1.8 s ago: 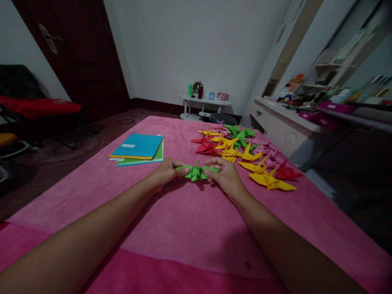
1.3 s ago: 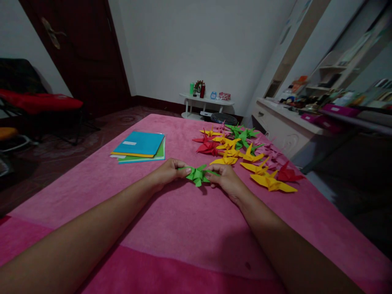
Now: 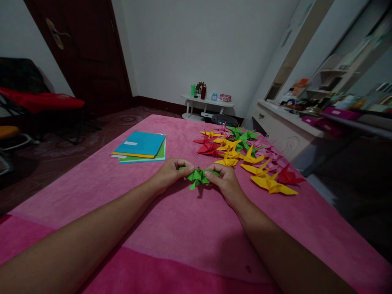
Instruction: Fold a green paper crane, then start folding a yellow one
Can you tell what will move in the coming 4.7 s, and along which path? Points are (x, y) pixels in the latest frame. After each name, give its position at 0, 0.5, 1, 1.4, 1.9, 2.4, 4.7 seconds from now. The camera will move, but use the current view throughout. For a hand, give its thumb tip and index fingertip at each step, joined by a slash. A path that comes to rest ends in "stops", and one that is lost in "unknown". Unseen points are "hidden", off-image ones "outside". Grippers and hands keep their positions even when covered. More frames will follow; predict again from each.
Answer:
green paper crane: (198, 176) (199, 175) (203, 176) (202, 166) (200, 174) (200, 174) (208, 167)
left hand: (198, 169)/(194, 175) (197, 167)/(193, 178) (196, 177)/(202, 181) (193, 164)/(193, 172) (186, 164)/(182, 169) (183, 162)/(181, 169) (198, 164)/(191, 176)
right hand: (203, 174)/(205, 177) (204, 173)/(205, 177) (209, 173)/(204, 176) (210, 167)/(211, 170) (213, 169)/(219, 177) (215, 166)/(217, 174) (220, 166)/(223, 173)

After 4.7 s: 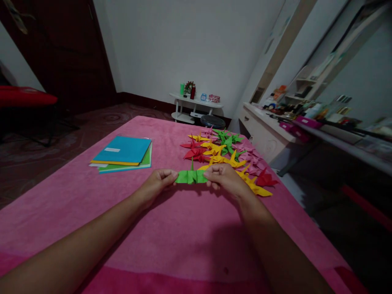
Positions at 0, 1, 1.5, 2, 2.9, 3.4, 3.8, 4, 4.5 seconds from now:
green paper crane: (192, 176) (219, 179) stops
left hand: (182, 174)/(175, 185) (197, 166)/(196, 162) (190, 164)/(190, 161) (153, 156)/(153, 152) (142, 157)/(139, 153) (139, 159)/(140, 159) (128, 150)/(132, 155) (122, 147)/(127, 150) (133, 167)/(127, 149)
right hand: (203, 175)/(207, 181) (244, 144)/(242, 139) unknown

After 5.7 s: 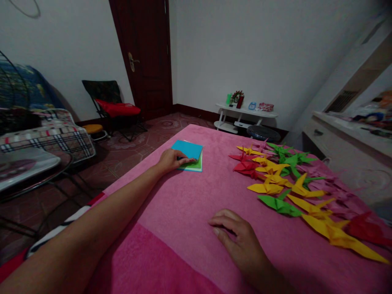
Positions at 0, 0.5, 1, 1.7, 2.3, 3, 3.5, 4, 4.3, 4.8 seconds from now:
yellow paper sheet: hidden hidden hidden hidden hidden hidden hidden (188, 162) (188, 175) (210, 215)
right hand: (215, 229)/(207, 228) (216, 228)/(207, 228) (215, 229)/(207, 228) (215, 228)/(207, 227) (215, 228)/(207, 228) (215, 229)/(207, 229) (216, 230)/(207, 228) (216, 229)/(207, 228) (224, 217)/(217, 213) (234, 210)/(230, 204)

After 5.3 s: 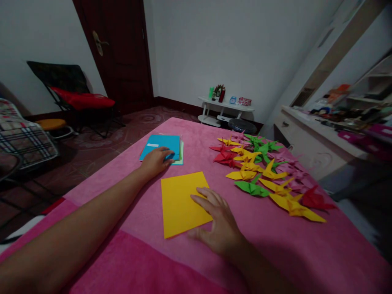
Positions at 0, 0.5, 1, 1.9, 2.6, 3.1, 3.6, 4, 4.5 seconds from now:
left hand: (174, 160)/(175, 154) (166, 150)/(166, 151) (159, 150)/(165, 150) (173, 151)/(170, 148) (174, 150)/(170, 148) (175, 150)/(171, 150) (174, 148)/(171, 145) (175, 150)/(172, 147) (172, 147)/(171, 149)
right hand: (189, 234)/(192, 197) (189, 239)/(183, 206) stops

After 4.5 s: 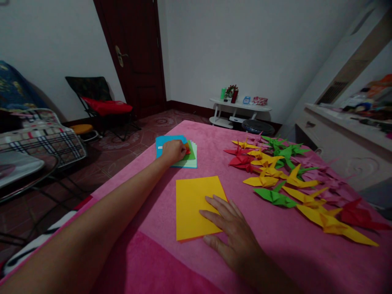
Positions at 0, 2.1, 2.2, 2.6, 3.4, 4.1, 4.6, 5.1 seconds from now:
blue pack of origami paper: (171, 145) hidden hidden (176, 146) (167, 116) (183, 141) stops
yellow paper sheet: (200, 207) (200, 207) (200, 207) (200, 207) (200, 207) (200, 207) (208, 160) (179, 145)
orange paper sheet: hidden (192, 222) (192, 222) (192, 222) (192, 222) (192, 221) (195, 194) (177, 158)
right hand: (205, 238)/(200, 213) (224, 211)/(219, 210) (224, 212)/(219, 211) (223, 213)/(218, 213) (222, 215)/(216, 218) (228, 209)/(224, 199) (230, 209)/(226, 198) (228, 210)/(223, 202)

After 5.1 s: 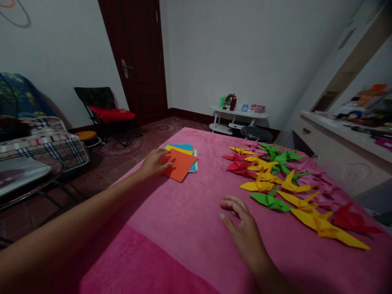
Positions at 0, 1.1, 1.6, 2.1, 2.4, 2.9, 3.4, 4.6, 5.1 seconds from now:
yellow paper sheet: (179, 151) (164, 153) (164, 153) (164, 153) (164, 153) (164, 153) (164, 153) (164, 153) hidden
orange paper sheet: (178, 164) hidden (179, 163) (199, 199) (204, 203) (223, 199) (220, 201) (218, 202) (203, 137)
right hand: (224, 214)/(220, 206) (222, 218)/(216, 217) (222, 219)/(216, 219) (226, 222)/(214, 205) (229, 219)/(217, 217) (242, 203)/(241, 205) (242, 202)/(240, 193) unknown

